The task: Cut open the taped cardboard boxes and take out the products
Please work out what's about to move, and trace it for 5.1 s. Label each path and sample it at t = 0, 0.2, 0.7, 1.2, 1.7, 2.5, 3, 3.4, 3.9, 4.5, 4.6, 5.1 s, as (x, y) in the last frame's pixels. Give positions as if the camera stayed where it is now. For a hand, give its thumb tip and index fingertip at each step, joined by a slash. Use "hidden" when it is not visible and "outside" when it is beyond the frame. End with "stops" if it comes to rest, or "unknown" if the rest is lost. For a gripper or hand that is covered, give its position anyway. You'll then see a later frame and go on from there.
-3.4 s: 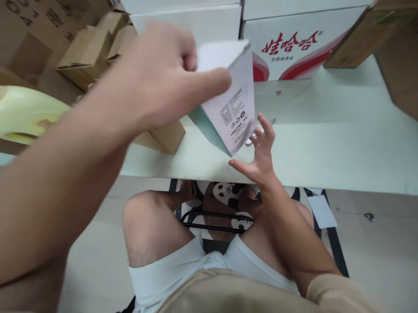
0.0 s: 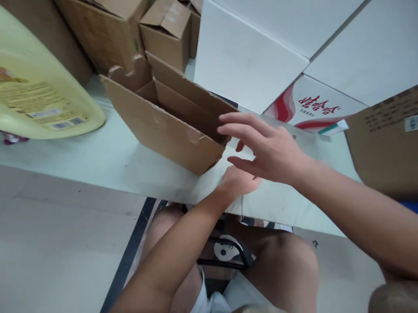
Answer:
brown cardboard box: (170, 117) (171, 116) (395, 143) (368, 151) (344, 124) (346, 129) stops
brown cardboard box: (167, 35) (167, 35) (167, 35) (167, 35) (167, 35) (167, 35) (168, 46) (203, 105) (266, 146) (286, 172) (288, 172) (289, 177)
white utility knife: (279, 173) (279, 173) (279, 173) (279, 173) (279, 173) (279, 173) (279, 173) (279, 173) (302, 176) (339, 182) (387, 191) (383, 212)
left hand: (256, 175)/(255, 177) (255, 181)/(254, 185) (253, 186)/(251, 189) (260, 171)/(256, 177) (259, 171)/(252, 179) (242, 163)/(240, 171) (233, 155)/(229, 162) (190, 124)/(188, 125) (244, 137)/(242, 115) (275, 169)/(261, 150) (276, 169)/(265, 147) (279, 172)/(271, 150)
right hand: (234, 154)/(221, 140) (227, 147)/(229, 150) (414, 192)/outside (380, 174)/(385, 174) (343, 124)/(368, 110) (197, 95)/(190, 77) (172, 67)/(166, 44) (234, 133)/(230, 117) (280, 175)/(280, 173) (345, 182)/(343, 173) (375, 190)/(378, 181) (362, 199)/(348, 195)

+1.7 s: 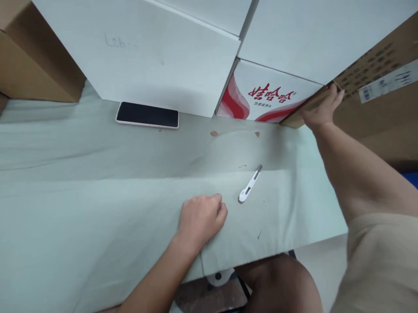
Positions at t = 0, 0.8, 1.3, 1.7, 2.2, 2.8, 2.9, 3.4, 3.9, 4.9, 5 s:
brown cardboard box: (39, 59) (39, 59) (19, 51) (115, 135) (211, 180) (242, 207) (244, 205) (247, 212) stops
white utility knife: (250, 184) (250, 184) (250, 184) (250, 184) (274, 188) (315, 194) (374, 208) outside outside outside outside
left hand: (220, 203)/(215, 214) (179, 220)/(184, 228) (156, 218)/(152, 233) outside (143, 206)/(141, 158) (215, 244)/(194, 205) (218, 243)/(199, 198) (224, 246)/(211, 197) (226, 245)/(211, 197) (229, 244)/(212, 203) (228, 247)/(212, 203)
right hand: (304, 111)/(325, 91) (86, 126)/(60, 98) (13, 89)/outside (151, 180)/(136, 156) (250, 195)/(252, 187) (323, 197)/(317, 182) (361, 211)/(361, 196) outside/(338, 297) (311, 299)/outside (298, 308)/outside (294, 306)/outside

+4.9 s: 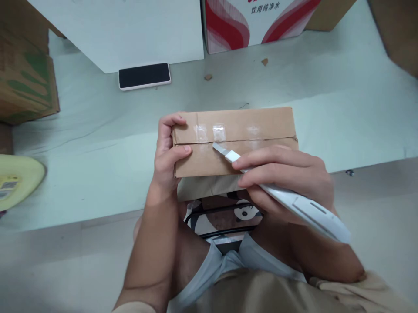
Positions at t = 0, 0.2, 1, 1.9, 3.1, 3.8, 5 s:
brown cardboard box: (235, 142) (235, 141) (237, 142) (231, 142) (248, 153) (241, 156) (244, 149)
pink cartoon product box: hidden hidden hidden hidden (213, 184) (233, 163) (211, 166)
white utility knife: (287, 197) (286, 197) (329, 192) hidden hidden hidden hidden
left hand: (192, 150)/(182, 126) (194, 153)/(182, 126) (191, 150)/(184, 127) (179, 133)/(158, 131) (191, 176)/(179, 174) (188, 175)/(179, 175) (196, 165)/(185, 159)
right hand: (240, 180)/(239, 193) (241, 181)/(241, 192) (270, 167)/(264, 177) (281, 132)/(276, 125) (315, 178)/(301, 165) (273, 159)/(274, 150) (225, 154)/(241, 136)

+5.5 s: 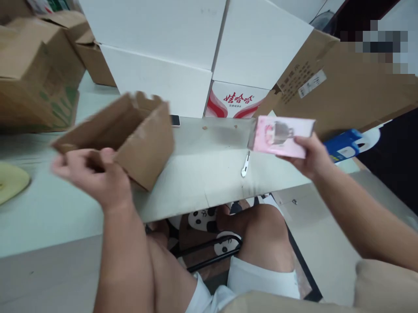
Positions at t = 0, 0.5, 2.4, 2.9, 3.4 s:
brown cardboard box: (124, 141) (114, 138) stops
pink cartoon product box: (282, 136) (221, 158) (270, 142) (264, 116) (263, 112)
left hand: (114, 150)/(101, 160) (201, 161)/(194, 155) (225, 179)/(225, 184) (220, 174)/(217, 180) (222, 172)/(219, 180)
right hand: (288, 139)/(291, 129) (230, 163)/(233, 152) (277, 143)/(278, 143) (273, 117)/(271, 121) (262, 117)/(259, 119)

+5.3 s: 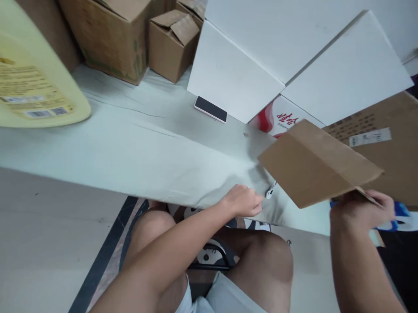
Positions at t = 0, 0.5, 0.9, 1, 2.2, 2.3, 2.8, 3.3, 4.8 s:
brown cardboard box: (317, 163) (318, 150) (319, 144) (314, 140) hidden hidden (310, 141) stops
brown cardboard box: (173, 45) (173, 45) (173, 45) (173, 45) (168, 46) (170, 47) (185, 103) (257, 170) (265, 184)
white utility knife: (270, 190) (270, 190) (270, 190) (270, 190) (270, 190) (270, 190) (270, 190) (270, 190) (283, 182)
left hand: (258, 204)/(254, 204) (257, 199)/(252, 202) (258, 195)/(253, 198) (258, 194)/(254, 198) (241, 184)/(240, 181) (239, 181)/(236, 179) (206, 137)/(207, 141) (256, 152)/(247, 148) (264, 187)/(245, 172)

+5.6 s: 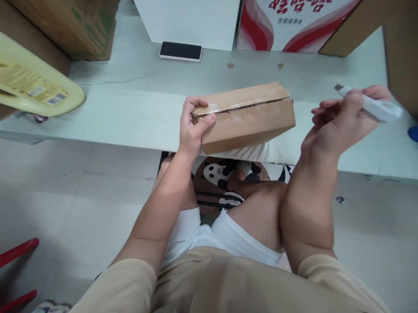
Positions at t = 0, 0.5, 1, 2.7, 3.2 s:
brown cardboard box: (245, 117) (240, 126) (252, 117) (247, 118) (241, 118)
white utility knife: (369, 104) (322, 118) (270, 133) (290, 110) (307, 96)
left hand: (214, 118)/(207, 107) (209, 120)/(212, 107) (208, 115)/(213, 105) (211, 99)/(205, 101) (175, 98)/(194, 108)
right hand: (361, 93)/(367, 97) (372, 92)/(270, 100) (238, 123)/(235, 121) (278, 114)/(288, 104) (293, 117)/(266, 113)

